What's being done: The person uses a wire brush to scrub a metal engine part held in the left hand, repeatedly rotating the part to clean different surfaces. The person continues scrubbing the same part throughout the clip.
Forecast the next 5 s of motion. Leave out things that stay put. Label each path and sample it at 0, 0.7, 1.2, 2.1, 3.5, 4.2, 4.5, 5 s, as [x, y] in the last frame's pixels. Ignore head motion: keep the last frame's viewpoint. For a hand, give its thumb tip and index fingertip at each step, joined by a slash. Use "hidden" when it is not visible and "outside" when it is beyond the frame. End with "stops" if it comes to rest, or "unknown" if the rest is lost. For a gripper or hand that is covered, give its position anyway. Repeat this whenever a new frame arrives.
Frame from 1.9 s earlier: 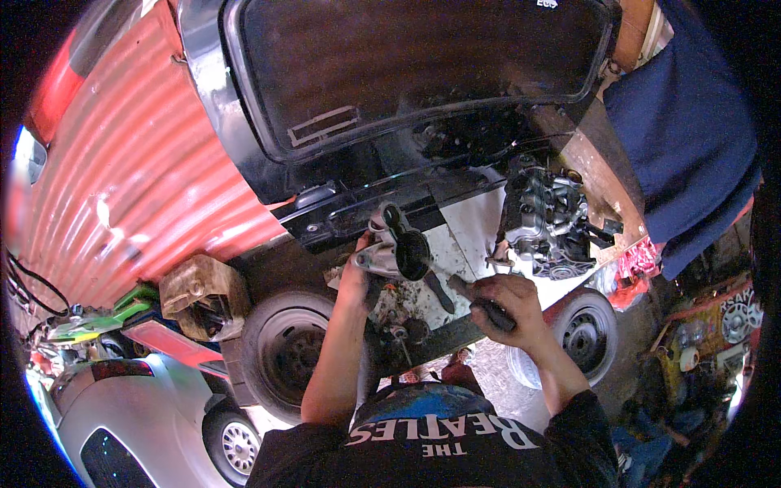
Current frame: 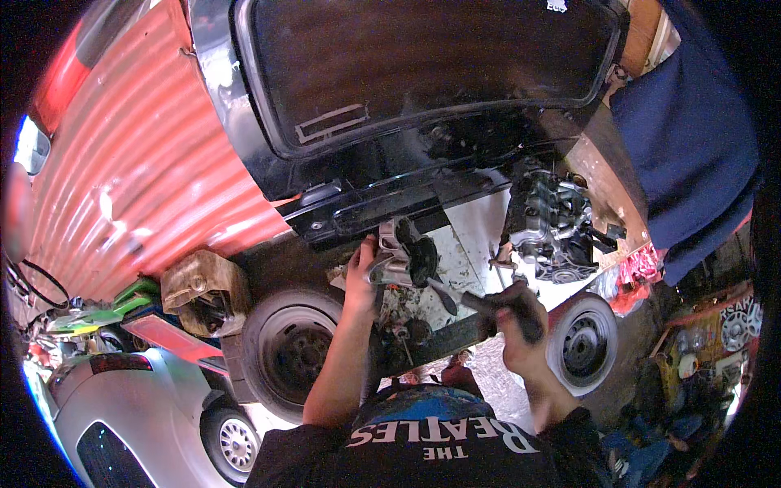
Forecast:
gray metal engine housing with round opening: [402, 256] [393, 258] [388, 261] [388, 261] [386, 259] [383, 252] [385, 251] [377, 251]
slim dark-handled scrubbing tool: [486, 306] [478, 291] [476, 305] [463, 330] [454, 325] [436, 309] [418, 324] [440, 286]
left hand: [366, 237]/[387, 237] [364, 244]/[371, 230] [357, 245]/[359, 224] [354, 241]/[383, 224] [350, 237]/[380, 223] [349, 235]/[363, 218] [350, 230]/[356, 217] [337, 232]/[347, 215]
right hand: [500, 303]/[497, 294] [493, 298]/[486, 293] [475, 317]/[475, 310] [469, 333]/[472, 323] [463, 335]/[467, 329] [437, 316]/[441, 299] [420, 344]/[426, 327] [466, 278]/[452, 280]

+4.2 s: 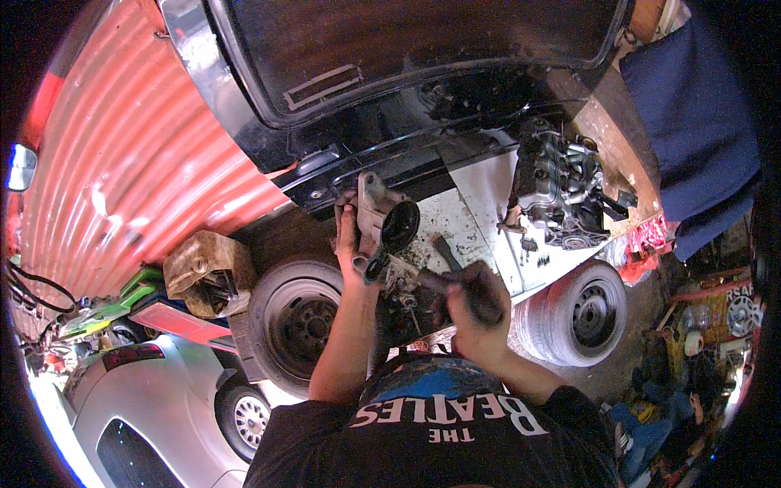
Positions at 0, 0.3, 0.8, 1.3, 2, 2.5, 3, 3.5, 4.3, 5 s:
gray metal engine housing with round opening: [383, 224] [386, 223] [377, 224] [379, 223] [377, 223] [380, 223] [350, 218] [372, 219] stops
slim dark-handled scrubbing tool: [442, 285] [423, 302] [446, 259] [450, 269] [449, 272] [441, 265] [459, 274] [435, 277] [428, 258] [445, 252]
left hand: [346, 209]/[360, 190] [347, 203]/[353, 189] [333, 207]/[343, 187] [334, 206]/[351, 186] [335, 208]/[345, 191] [337, 205]/[334, 190] [315, 204]/[328, 187] [333, 205]/[356, 183] [346, 202]/[369, 182] [343, 204]/[351, 187]
right hand: [443, 293]/[447, 274] [426, 323]/[431, 306] [473, 250]/[459, 252] [471, 266]/[460, 267] [472, 267]/[462, 263] [461, 262]/[444, 258] [478, 271]/[467, 271] [454, 272]/[445, 260] [442, 258]/[431, 246] [470, 247]/[457, 241]

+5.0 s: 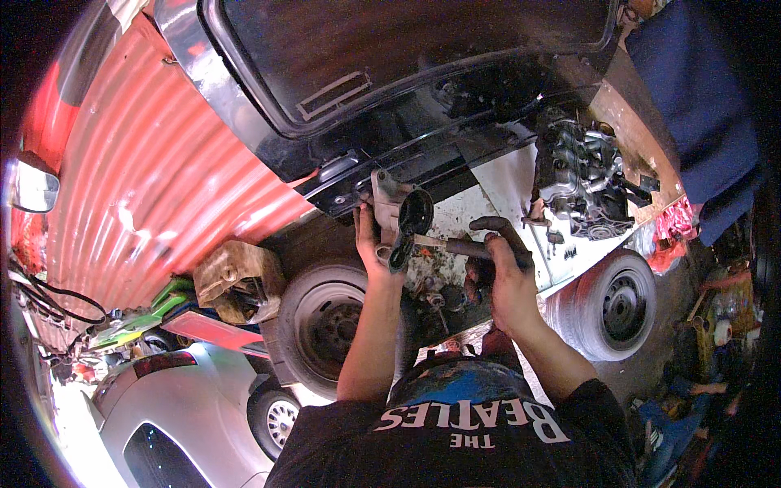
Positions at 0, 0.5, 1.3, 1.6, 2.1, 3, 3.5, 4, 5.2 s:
gray metal engine housing with round opening: [399, 217] [407, 215] [393, 213] [394, 216] [402, 222] [402, 217] [407, 218] [423, 220] [417, 214]
slim dark-handled scrubbing tool: [465, 248] [457, 251] [460, 251] [457, 252] [451, 254] [465, 250] [450, 248] [454, 248] [447, 245]
left hand: [364, 207]/[371, 189] [370, 201]/[363, 185] [353, 198]/[369, 179] [360, 201]/[367, 181] [361, 200]/[360, 187] [364, 201]/[389, 183] [370, 200]/[388, 182] [394, 200]/[417, 188] [380, 201]/[385, 188]
right hand: [489, 242]/[477, 237] [472, 244]/[463, 238] [484, 239]/[469, 239] [477, 246]/[466, 245] [470, 243]/[457, 245] [475, 248]/[470, 241] [452, 245]/[454, 240] [485, 246]/[463, 251] [485, 247]/[475, 263]

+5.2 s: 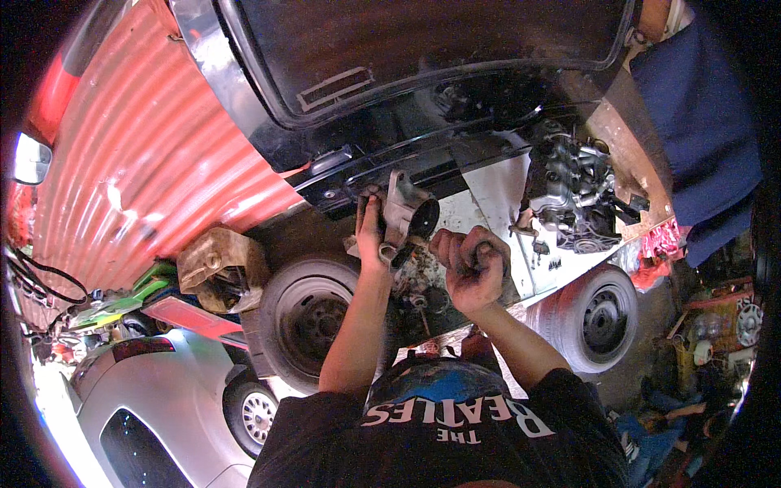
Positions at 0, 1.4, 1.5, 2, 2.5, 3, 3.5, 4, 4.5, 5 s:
gray metal engine housing with round opening: [406, 215] [400, 220] [403, 219] [408, 219] [420, 224] [422, 228] [428, 226] [428, 229] [444, 227] [459, 230]
slim dark-handled scrubbing tool: [437, 248] [448, 256] [443, 262] [452, 255] [455, 260] [463, 253] [463, 256] [465, 244] [512, 248] [539, 259]
left hand: [370, 199]/[376, 187] [367, 197]/[384, 180] [366, 195]/[382, 177] [368, 193]/[373, 183] [393, 205]/[410, 197] [394, 208]/[410, 201] [401, 208]/[412, 203] [400, 207]/[410, 204] [415, 208]/[424, 202] [429, 207]/[445, 191]
right hand: [475, 253]/[464, 268] [524, 261]/[500, 279] [514, 271]/[491, 285] [501, 290]/[476, 289] [481, 279]/[467, 278] [492, 260]/[480, 267] [502, 259]/[493, 268] [496, 265]/[479, 263] [562, 253]/[542, 263] [590, 267]/[567, 278]

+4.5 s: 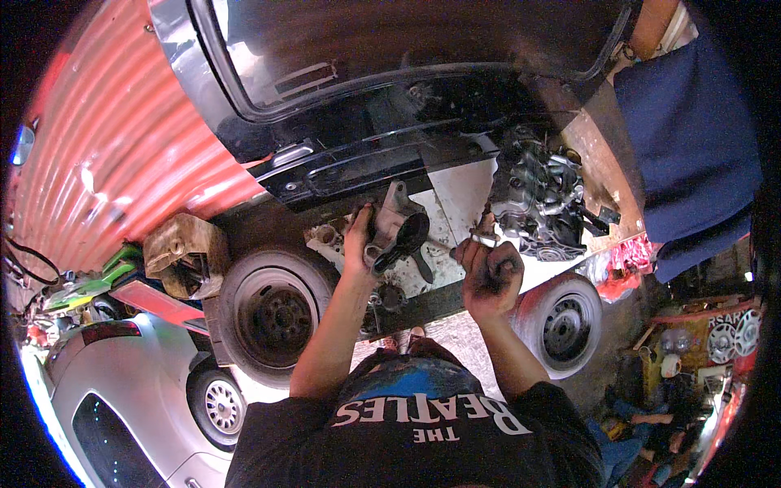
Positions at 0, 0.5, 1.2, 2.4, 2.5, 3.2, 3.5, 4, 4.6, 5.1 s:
gray metal engine housing with round opening: [397, 227] [408, 231] [403, 238] [405, 256] [406, 256] [404, 256] [406, 255] [395, 225] [400, 203] [388, 193]
slim dark-handled scrubbing tool: [456, 254] [481, 268] [479, 279] [485, 268] [487, 268] [469, 278] [469, 280] [467, 267] [473, 259] [464, 267]
left hand: [369, 206]/[379, 201] [378, 206]/[398, 191] [373, 224]/[395, 209] [363, 245]/[408, 230] [365, 243]/[409, 229] [382, 244]/[408, 229] [381, 241]/[405, 225] [358, 208]/[382, 194] [372, 166]/[372, 158] [351, 160]/[355, 149]
right hand: [509, 264]/[488, 272] [537, 282]/[513, 289] [529, 292]/[507, 300] [504, 279]/[497, 265] [503, 279]/[497, 264] [480, 297]/[476, 268] [477, 296]/[471, 264] [474, 281]/[466, 258] [485, 272]/[473, 252] [474, 283]/[471, 268]

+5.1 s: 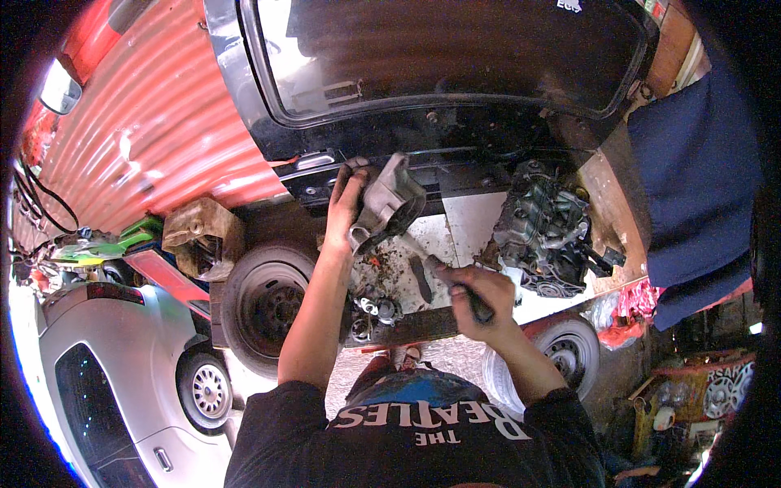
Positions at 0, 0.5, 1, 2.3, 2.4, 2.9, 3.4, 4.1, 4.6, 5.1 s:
gray metal engine housing with round opening: [389, 203] [374, 196] [372, 194] [376, 224] [378, 224] [375, 221] [376, 216] [378, 216] [372, 215] [380, 222]
slim dark-handled scrubbing tool: [444, 274] [424, 263] [417, 250] [403, 281] [416, 260] [422, 254] [425, 231] [394, 253] [397, 257] [405, 266]
left hand: [360, 169]/[365, 160] [348, 169]/[356, 164] [333, 190]/[358, 185] [344, 198]/[373, 195] [348, 200]/[375, 199] [345, 203]/[372, 198] [344, 201]/[374, 192] [347, 202]/[377, 198] [340, 199]/[365, 185] [346, 204]/[376, 201]
right hand: [452, 291]/[450, 276] [430, 284]/[426, 265] [427, 263]/[420, 249] [420, 292]/[406, 279] [423, 285]/[411, 272] [427, 275]/[422, 266] [427, 245]/[427, 236] [399, 266]/[391, 252] [397, 269]/[393, 250] [411, 273]/[404, 263]

